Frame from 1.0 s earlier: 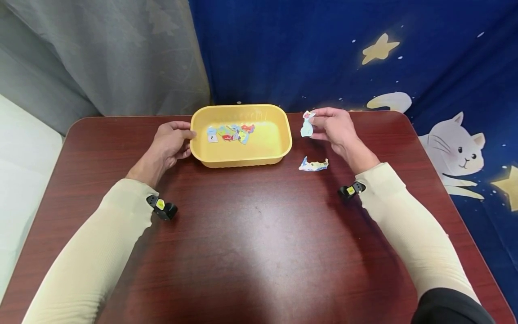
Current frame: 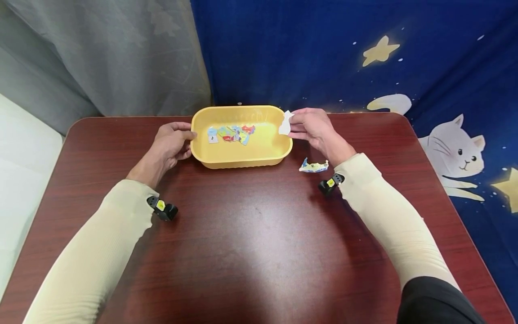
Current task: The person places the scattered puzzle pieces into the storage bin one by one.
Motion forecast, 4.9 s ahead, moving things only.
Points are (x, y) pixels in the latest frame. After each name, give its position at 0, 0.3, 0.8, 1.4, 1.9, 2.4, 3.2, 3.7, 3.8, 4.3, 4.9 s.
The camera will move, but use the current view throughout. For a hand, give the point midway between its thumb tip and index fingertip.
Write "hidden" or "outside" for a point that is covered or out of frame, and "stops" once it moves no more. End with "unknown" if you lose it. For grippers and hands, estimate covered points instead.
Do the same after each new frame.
light blue puzzle piece with red tip: (285, 124) (278, 125) (269, 126) (263, 129) (258, 132) (255, 135) stops
right hand: (285, 117) (279, 118) (272, 116) (262, 121) (260, 124) (258, 127) (258, 129) (258, 131) (258, 131) (258, 129) (261, 119)

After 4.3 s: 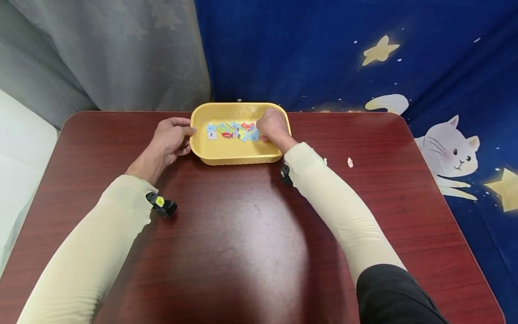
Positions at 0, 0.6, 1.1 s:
right hand: (258, 126) (262, 117) (273, 109)

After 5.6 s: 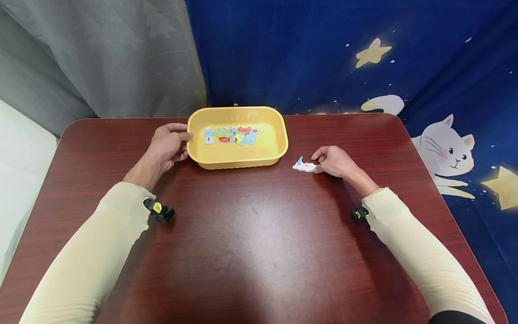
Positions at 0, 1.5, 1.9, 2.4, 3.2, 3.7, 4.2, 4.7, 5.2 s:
long white, yellow and blue puzzle piece: (306, 167) (307, 166) (308, 167) (311, 164) (314, 161) (310, 151) (308, 134) (294, 129) (274, 129)
right hand: (310, 166) (308, 167) (306, 167) (305, 160) (307, 152) (315, 143) (316, 127) (300, 120) (280, 120)

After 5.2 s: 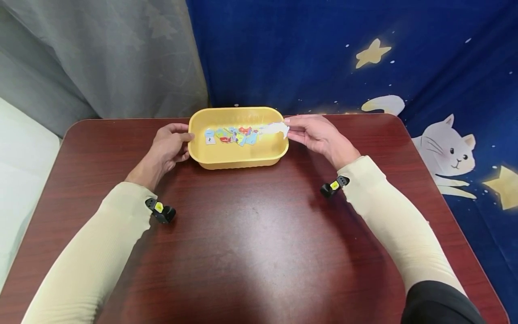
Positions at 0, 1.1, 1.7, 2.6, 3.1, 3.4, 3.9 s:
long white, yellow and blue puzzle piece: (274, 129) (235, 136) (227, 140) (219, 147) stops
right hand: (280, 120) (242, 127) (233, 131) (225, 139) (229, 137) (231, 136) (247, 118)

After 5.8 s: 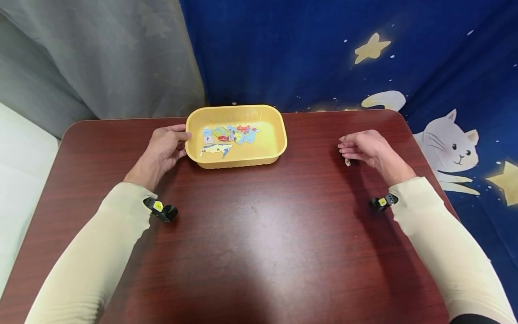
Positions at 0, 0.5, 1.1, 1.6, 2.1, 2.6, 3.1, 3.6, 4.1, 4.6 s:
tiny pink and white puzzle piece: (347, 162) (347, 162) (347, 162) (344, 160) (343, 158) (337, 146) (311, 134) (295, 125) (279, 124) (262, 128)
right hand: (337, 139) (343, 153) (342, 163) (341, 160) (344, 163) (333, 144) (307, 130) (291, 122) (275, 120) (257, 124)

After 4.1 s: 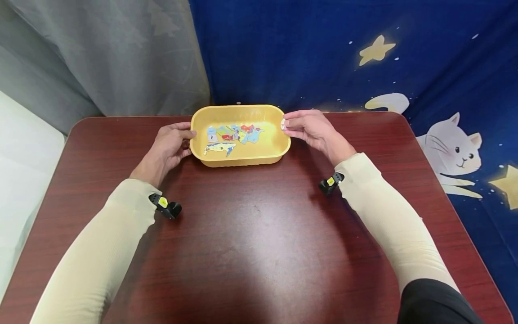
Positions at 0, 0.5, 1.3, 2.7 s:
tiny pink and white puzzle piece: (283, 124) (267, 128) (245, 141) (240, 148)
right hand: (279, 120) (261, 123) (241, 138) (238, 144)

